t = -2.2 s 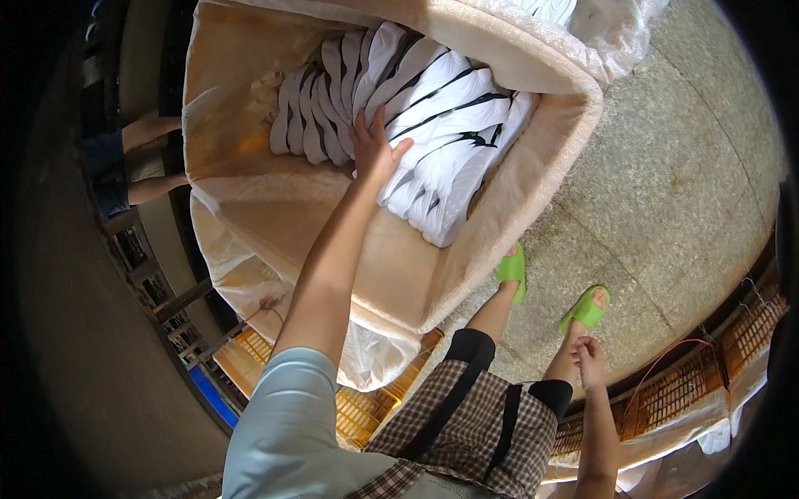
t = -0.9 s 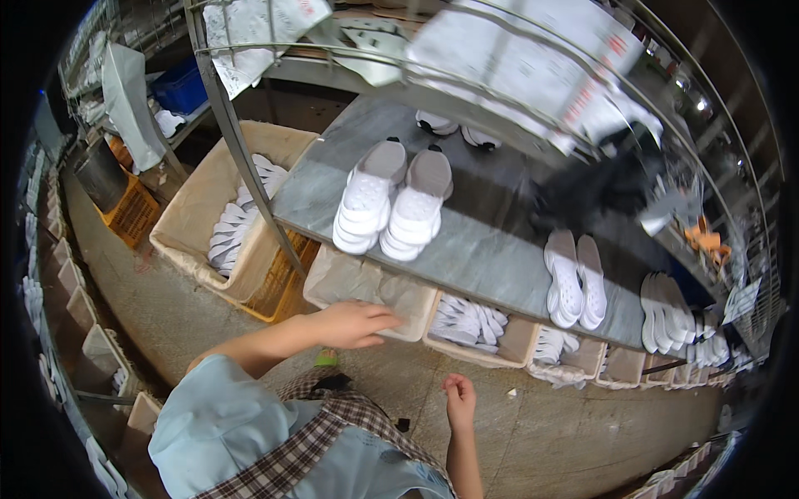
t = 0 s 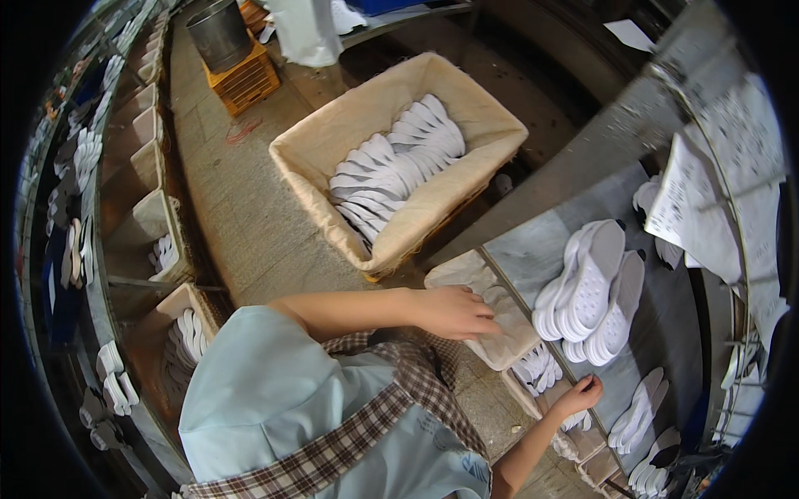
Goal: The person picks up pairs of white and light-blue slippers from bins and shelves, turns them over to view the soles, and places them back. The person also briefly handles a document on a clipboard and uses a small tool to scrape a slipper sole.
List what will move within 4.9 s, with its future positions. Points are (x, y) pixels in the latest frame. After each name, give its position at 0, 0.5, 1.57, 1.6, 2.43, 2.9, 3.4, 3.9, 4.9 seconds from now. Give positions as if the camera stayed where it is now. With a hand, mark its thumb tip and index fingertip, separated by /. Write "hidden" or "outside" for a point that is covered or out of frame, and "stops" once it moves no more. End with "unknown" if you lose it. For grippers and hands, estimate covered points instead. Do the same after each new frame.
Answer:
stack of white soles with black tread: (648, 197) (648, 197) (648, 197) (648, 197) hidden hidden (622, 375) (429, 480) (397, 434)
left hand: (470, 338)/(495, 329) (463, 353)/(488, 344) (533, 355)/(560, 340) (549, 347)/(575, 325) (644, 179)/(625, 168) (644, 170)/(645, 177) (574, 334)/(571, 343) (352, 458)/(420, 439) (430, 436)/(422, 445)
right hand: (591, 378)/(594, 378) (591, 380)/(595, 379) (438, 434)/(442, 430) (434, 432)/(436, 428) (420, 409)/(423, 410) (401, 409)/(406, 410) (452, 449)/(464, 443) (399, 490)/(429, 476) (406, 464)/(401, 429)

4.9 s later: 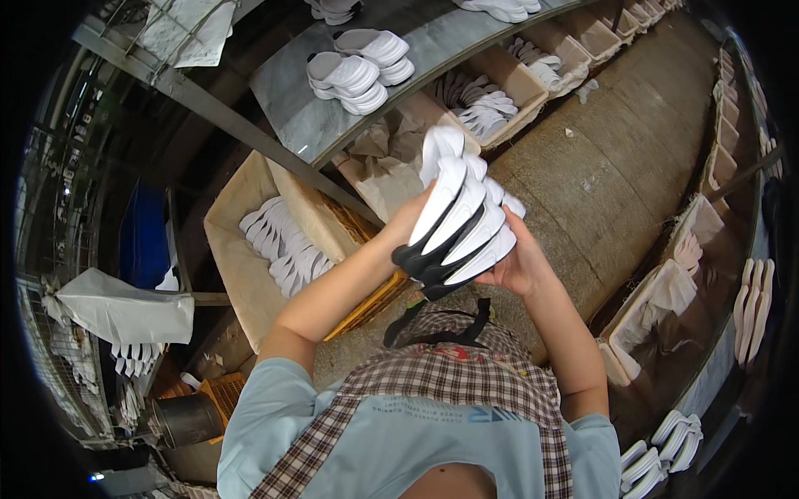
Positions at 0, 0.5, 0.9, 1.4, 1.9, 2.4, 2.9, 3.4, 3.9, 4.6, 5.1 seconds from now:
stack of white soles with black tread: (459, 218) (457, 238) (464, 236) (456, 195) (454, 198) (488, 215) (471, 226) (472, 227) (469, 222) (449, 214) (452, 229)
left hand: (438, 179)/(465, 189) (443, 204)/(466, 214) (445, 205)/(466, 213) (425, 188)/(443, 184) (414, 176)/(433, 170) (429, 216)/(448, 208) (419, 229)/(442, 217) (425, 199)/(444, 198) (377, 206)/(440, 196) (387, 193)/(444, 189) (432, 207)/(447, 204)
right hand: (504, 207)/(471, 220) (502, 229)/(473, 242) (502, 232)/(476, 242) (482, 243)/(497, 202) (476, 262)/(503, 196) (496, 235)/(510, 189) (533, 239)/(516, 209) (516, 251)/(494, 210) (541, 248)/(506, 220) (535, 241)/(502, 215) (501, 247)/(484, 216)

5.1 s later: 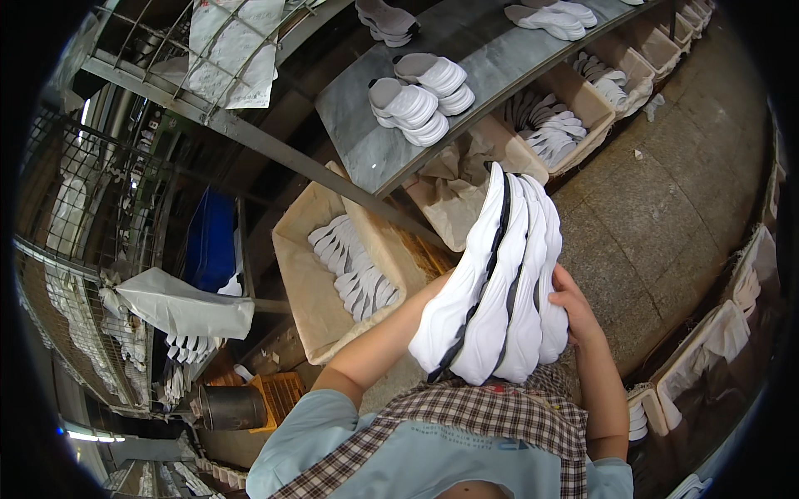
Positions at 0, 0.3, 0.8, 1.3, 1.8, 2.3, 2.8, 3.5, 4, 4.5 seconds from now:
stack of white soles with black tread: (499, 281) (520, 287) (543, 288) (528, 290) (404, 309) (316, 272) (368, 307) (374, 313) (362, 299) (362, 299)
white sole with black toe tip: (402, 100) (402, 100) (397, 94) (507, 265) (406, 303) (346, 271) (383, 324) (385, 327) hidden hidden
left hand: (488, 249)/(505, 243) (517, 268)/(519, 253) (427, 109)/(399, 96) (470, 386)/(476, 346) (390, 310)/(373, 274) (316, 271)/(297, 245) (368, 314)/(361, 289) (373, 313)/(364, 300) (367, 288)/(355, 274) (412, 155)/(385, 122)
right hand: (551, 296)/(541, 258) (542, 285)/(539, 268) (559, 281)/(552, 270) (547, 278)/(522, 255) (415, 297)/(416, 281) (347, 260)/(358, 263) (386, 324)/(391, 320) (392, 320)/(390, 316) (442, 345)/(440, 337) (539, 333)/(538, 325)

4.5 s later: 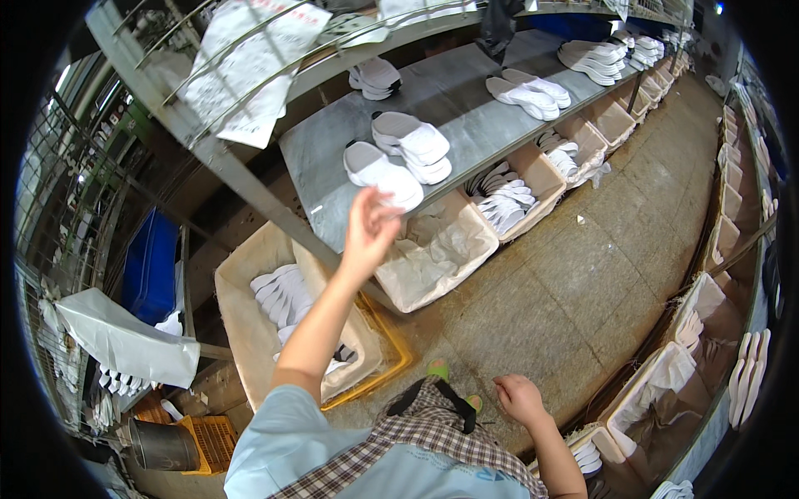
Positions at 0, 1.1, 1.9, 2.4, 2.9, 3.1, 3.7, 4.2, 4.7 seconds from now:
stack of white soles with black tread: (375, 79) hidden (537, 235) (536, 266) (518, 292) (518, 295) (521, 297) (529, 282) (539, 258)
left hand: (397, 225)/(374, 186) (377, 82)/(381, 89) (538, 291)/(525, 274) (567, 224)/(560, 230) (529, 257)/(538, 273) (518, 277)/(539, 279) (536, 297)/(558, 299) (534, 255)/(537, 262) (552, 253)/(552, 235)
right hand: (500, 390)/(498, 383) (542, 308)/(540, 305) (606, 254)/(582, 235) (599, 281)/(570, 274) (567, 294)/(538, 299) (566, 295)/(538, 301) (563, 298)/(534, 305) (571, 291)/(549, 290) (575, 296)/(584, 269)

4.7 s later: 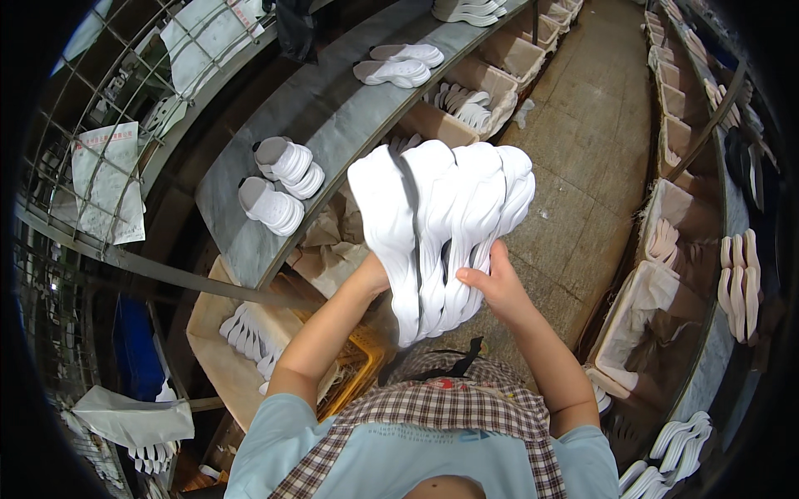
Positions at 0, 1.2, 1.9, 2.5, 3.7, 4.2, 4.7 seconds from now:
stack of white soles with black tread: (439, 231) (424, 246) (410, 234) (390, 229) (433, 257) (376, 319) (251, 408)
white sole with black toe tip: (283, 157) (283, 157) (283, 157) (283, 157) (279, 151) (277, 278) (231, 416)
left hand: (421, 232)/(426, 210) (398, 242)/(423, 245) (345, 237)/(393, 231) (338, 238)/(358, 241) (308, 167)/(288, 151) (210, 347)/(230, 309) (275, 465)/(259, 454)
right hand: (460, 270)/(475, 233) (475, 279)/(469, 238) (501, 264)/(460, 247) (497, 266)/(457, 254) (460, 271)/(443, 270) (413, 305)/(401, 304) (309, 382)/(308, 387)

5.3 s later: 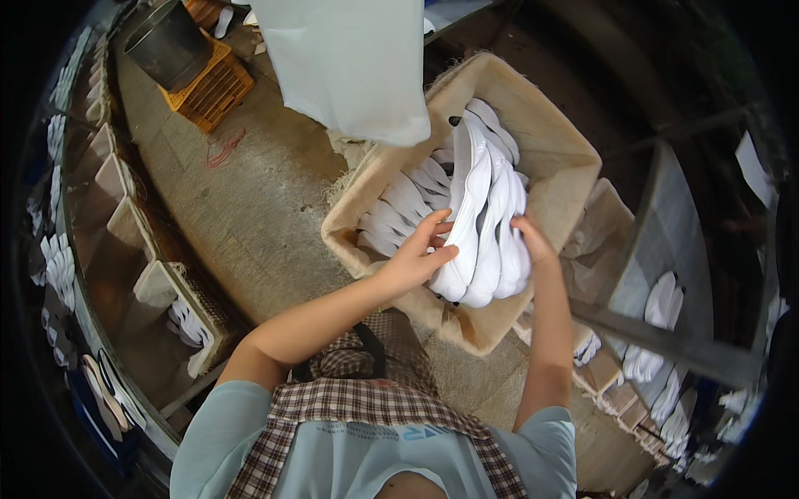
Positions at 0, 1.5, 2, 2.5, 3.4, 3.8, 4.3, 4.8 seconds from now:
stack of white soles with black tread: (493, 222) (366, 213) hidden hidden hidden hidden hidden hidden
left hand: (457, 250)/(449, 214) (267, 355)/(276, 338) (197, 292)/(208, 284) (142, 199)/(146, 209) (113, 110)/(114, 113) (106, 109)/(105, 109) (111, 80)/(111, 83) (107, 80)/(108, 81)
right hand: (514, 219)/(511, 199) (304, 253)/(292, 243) (190, 236)/(187, 234) (138, 155)/(137, 157) (106, 92)/(106, 93) (113, 72)/(113, 74) (163, 39)/(166, 38) (134, 24)/(136, 24)

